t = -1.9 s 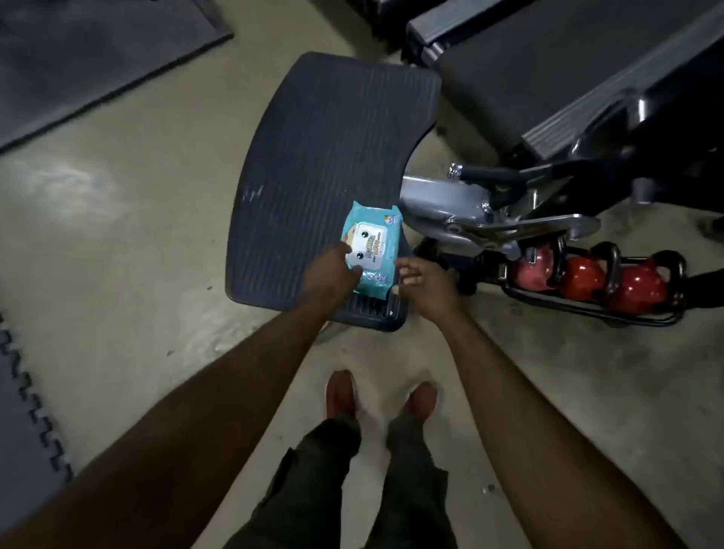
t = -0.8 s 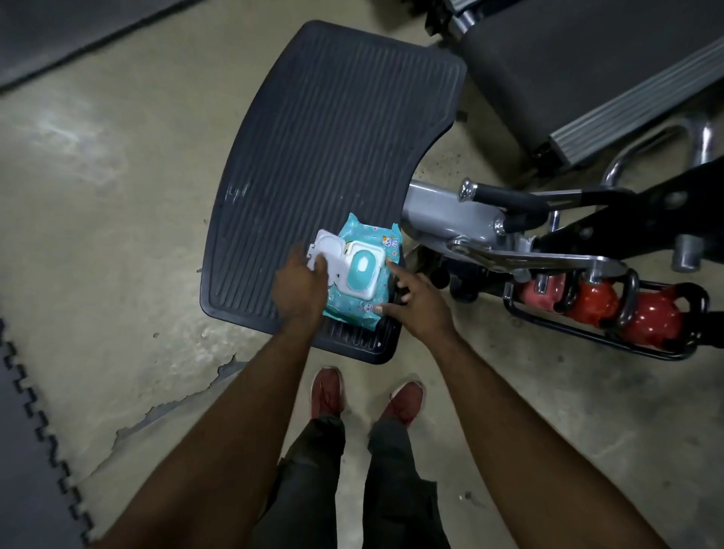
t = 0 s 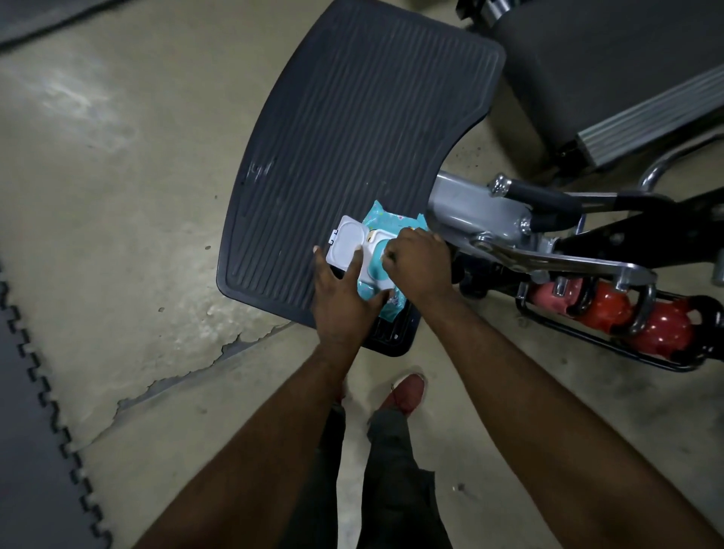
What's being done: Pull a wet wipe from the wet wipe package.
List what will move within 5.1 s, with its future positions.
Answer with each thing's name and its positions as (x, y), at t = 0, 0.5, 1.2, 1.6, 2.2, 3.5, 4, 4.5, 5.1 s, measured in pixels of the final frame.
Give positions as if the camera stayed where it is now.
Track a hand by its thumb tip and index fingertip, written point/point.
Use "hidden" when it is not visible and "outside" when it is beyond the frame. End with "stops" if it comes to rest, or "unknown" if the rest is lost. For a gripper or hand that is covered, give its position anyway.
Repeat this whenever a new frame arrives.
white wet wipe: hidden hidden hidden hidden hidden (391, 252) (390, 253) (387, 258) (408, 238)
right hand: (393, 253)/(394, 259) (390, 255)/(394, 259) (389, 257)/(393, 259) (386, 260)/(386, 257) (389, 258)/(391, 258) (400, 257)/(397, 245) (400, 252)/(398, 253) (398, 261)/(396, 263) (437, 210)/(437, 212)

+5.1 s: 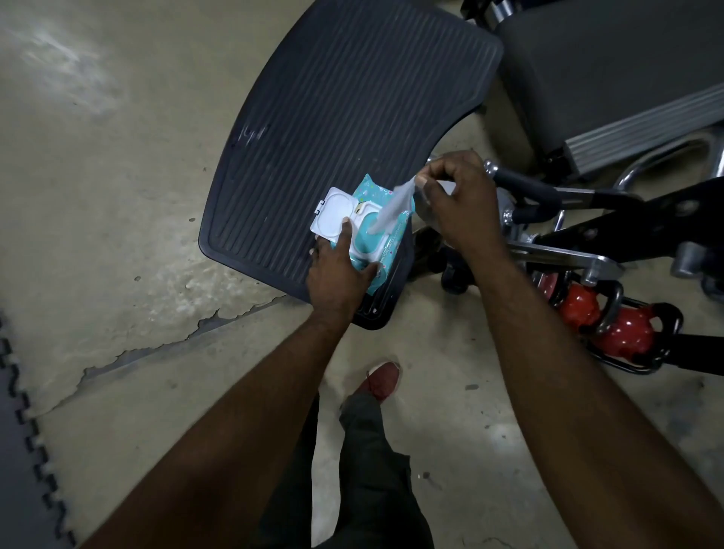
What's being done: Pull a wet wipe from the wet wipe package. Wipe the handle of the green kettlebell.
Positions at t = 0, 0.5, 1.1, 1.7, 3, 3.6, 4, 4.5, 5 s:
white wet wipe: (394, 206) (407, 201) (483, 137) (598, 249) outside outside outside outside outside
left hand: (379, 265)/(343, 221) (379, 266)/(344, 221) (384, 262)/(346, 224) (504, 296)/(498, 305) outside outside outside outside outside
right hand: (424, 179)/(423, 183) (447, 167)/(445, 172) (525, 91)/(522, 103) outside outside outside outside outside outside

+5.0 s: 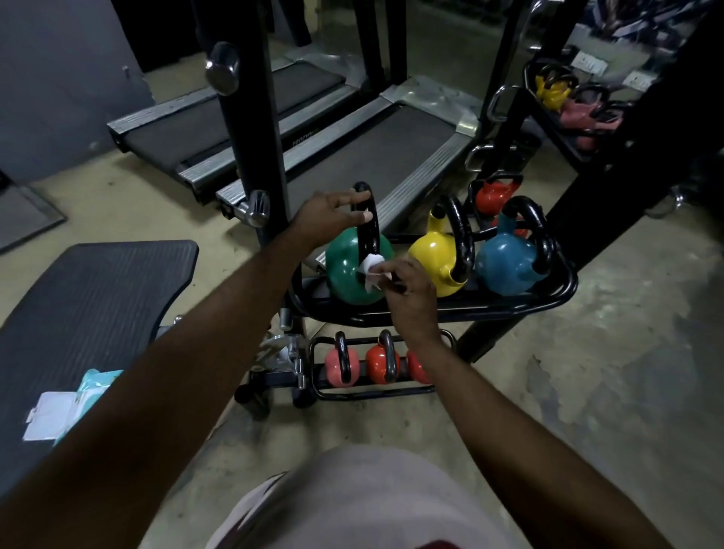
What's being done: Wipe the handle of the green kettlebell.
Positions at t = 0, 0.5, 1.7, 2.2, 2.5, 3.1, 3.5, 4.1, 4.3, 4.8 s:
white wet wipe: (372, 269) (374, 259) (357, 202) (354, 213) (363, 182) (351, 184) hidden hidden hidden (356, 176)
left hand: (370, 216)/(366, 195) (364, 204)/(365, 197) (377, 269)/(366, 245) (377, 250)/(371, 232) (378, 246)/(369, 226) (382, 227)/(377, 215) (382, 232)/(376, 216) (376, 262)/(371, 229) (378, 261)/(374, 225) (380, 251)/(372, 227)
right hand: (374, 278)/(375, 271) (377, 268)/(378, 258) (370, 205)/(357, 203) (369, 209)/(354, 215) (382, 195)/(363, 184) (369, 188)/(361, 191) (375, 191)/(361, 195) (333, 193)/(347, 196) (341, 205)/(346, 195) (360, 180)/(360, 186)

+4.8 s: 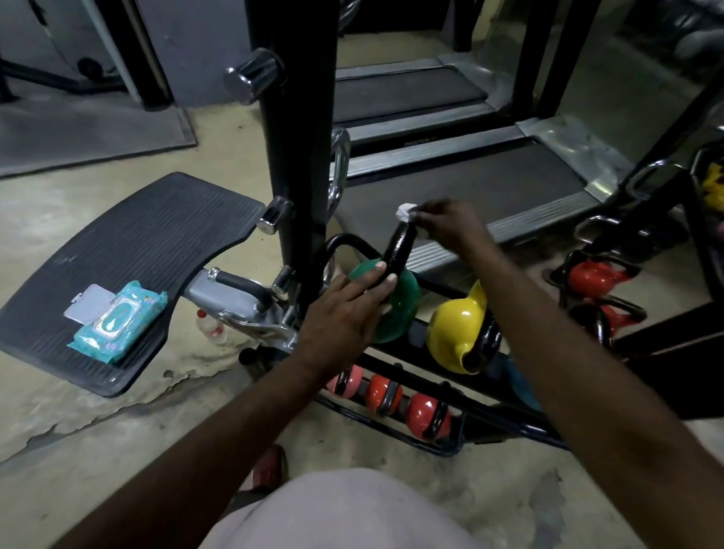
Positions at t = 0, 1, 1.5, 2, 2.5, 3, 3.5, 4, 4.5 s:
white wet wipe: (406, 212) (417, 240) (406, 231) (393, 221) (417, 235) (401, 238) (407, 244) (414, 249) (391, 269)
right hand: (408, 218)/(408, 223) (415, 244)/(412, 231) unknown

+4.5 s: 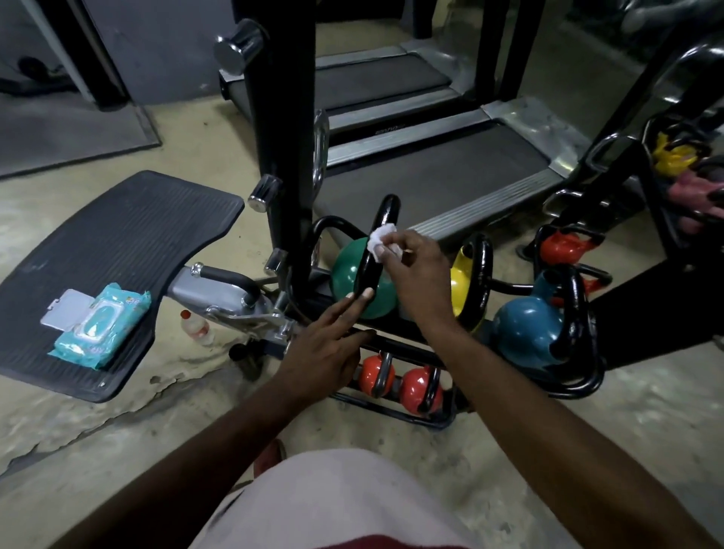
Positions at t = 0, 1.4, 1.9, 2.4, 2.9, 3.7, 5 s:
white wet wipe: (382, 240) (390, 248) (391, 252) (392, 255) (380, 265) (391, 266) (384, 290)
left hand: (355, 351)/(368, 335) (345, 348)/(361, 336) (353, 362)/(373, 334) (345, 242)/(368, 223) (404, 210)/(400, 201) (379, 243)/(391, 219) (378, 246)/(390, 217)
right hand: (377, 249)/(379, 247) (391, 261)/(393, 263) (350, 251)/(350, 247) (385, 271)/(390, 262) (383, 285)/(387, 262) (384, 278)/(386, 262) (383, 301)/(378, 292)

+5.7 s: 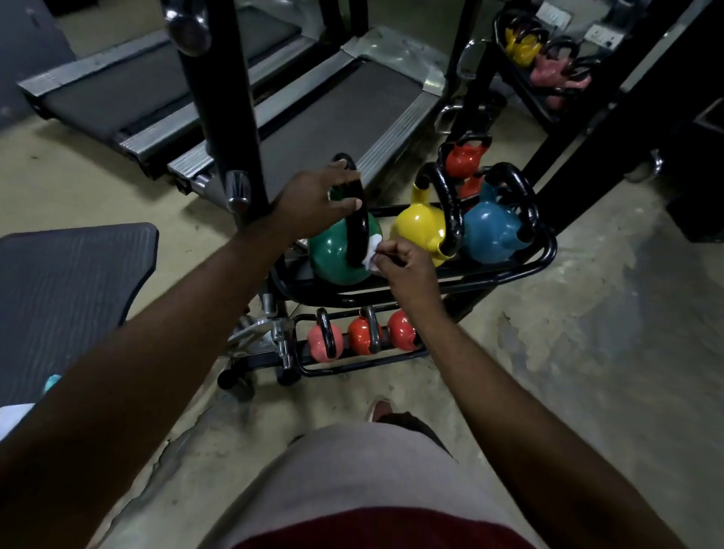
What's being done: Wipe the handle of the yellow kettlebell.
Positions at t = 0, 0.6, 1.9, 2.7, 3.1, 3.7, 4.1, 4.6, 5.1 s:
white wet wipe: (373, 252) (459, 222) (461, 242) (458, 209) (439, 196) (440, 171) (427, 169) (427, 171) (434, 168)
left hand: (353, 205)/(354, 176) (449, 172)/(444, 155) (453, 178)/(446, 166) (455, 234)/(451, 216) (451, 262)/(457, 235) (466, 226)/(461, 206) (469, 229)/(464, 211) (475, 219)/(460, 197) (467, 239)/(460, 194)
right hand: (375, 259)/(372, 253) (476, 219)/(462, 206) (466, 253)/(463, 243) (464, 215)/(458, 205) (452, 187)/(436, 192) (459, 178)/(440, 172) (441, 158)/(423, 164) (438, 162)/(423, 169) (437, 172)/(428, 174)

